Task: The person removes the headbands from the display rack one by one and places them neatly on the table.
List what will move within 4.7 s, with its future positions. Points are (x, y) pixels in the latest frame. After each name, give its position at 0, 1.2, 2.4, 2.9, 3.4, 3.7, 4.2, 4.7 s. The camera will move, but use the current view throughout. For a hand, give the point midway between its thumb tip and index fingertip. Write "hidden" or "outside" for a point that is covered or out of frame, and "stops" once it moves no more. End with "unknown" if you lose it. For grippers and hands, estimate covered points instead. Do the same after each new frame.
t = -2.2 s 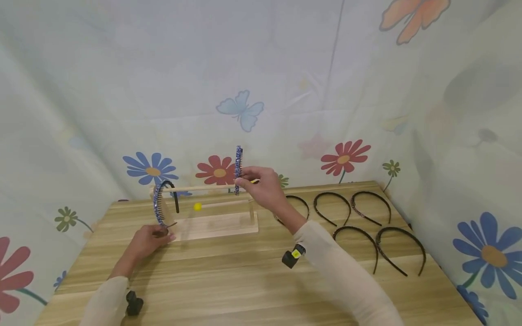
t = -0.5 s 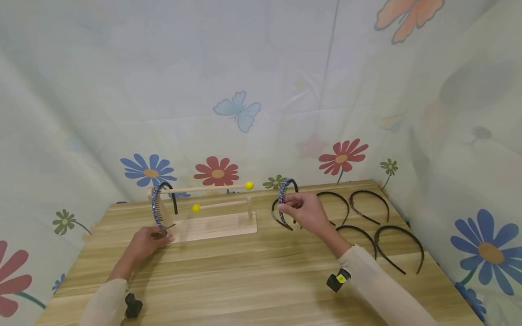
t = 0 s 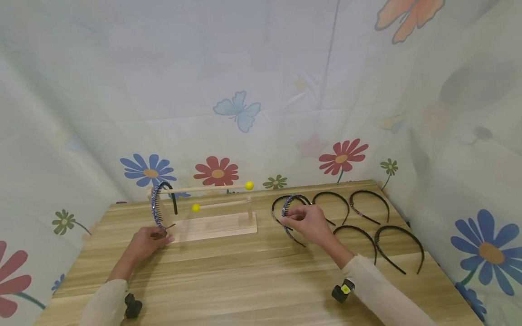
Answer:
black headband with blue beads: (294, 215) (304, 241) (304, 247) stops
right hand: (278, 218) (284, 237) (281, 243) (282, 241) (266, 223) (244, 215) (204, 208) (172, 213)

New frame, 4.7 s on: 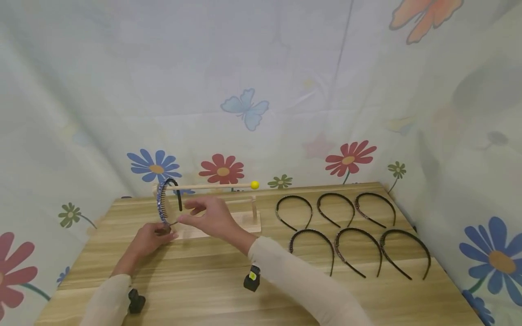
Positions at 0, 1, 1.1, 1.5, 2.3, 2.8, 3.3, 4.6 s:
black headband with blue beads: (167, 200) (167, 199) (166, 199) (167, 200) (178, 189) (189, 186) (199, 188) (220, 176)
right hand: (177, 211) (157, 216) (157, 215) (157, 215) (174, 202) (184, 201) (193, 203) (213, 188)

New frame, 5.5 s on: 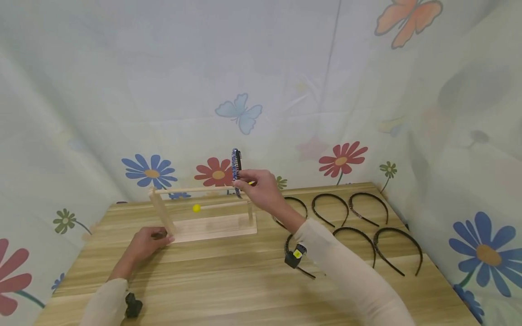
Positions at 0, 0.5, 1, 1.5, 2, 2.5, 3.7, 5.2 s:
black headband with blue beads: (237, 171) (246, 172) (255, 178) (256, 195) (256, 215) (257, 233) (259, 255) (258, 259)
right hand: (230, 179) (239, 180) (245, 187) (242, 200) (238, 216) (235, 231) (235, 250) (234, 254)

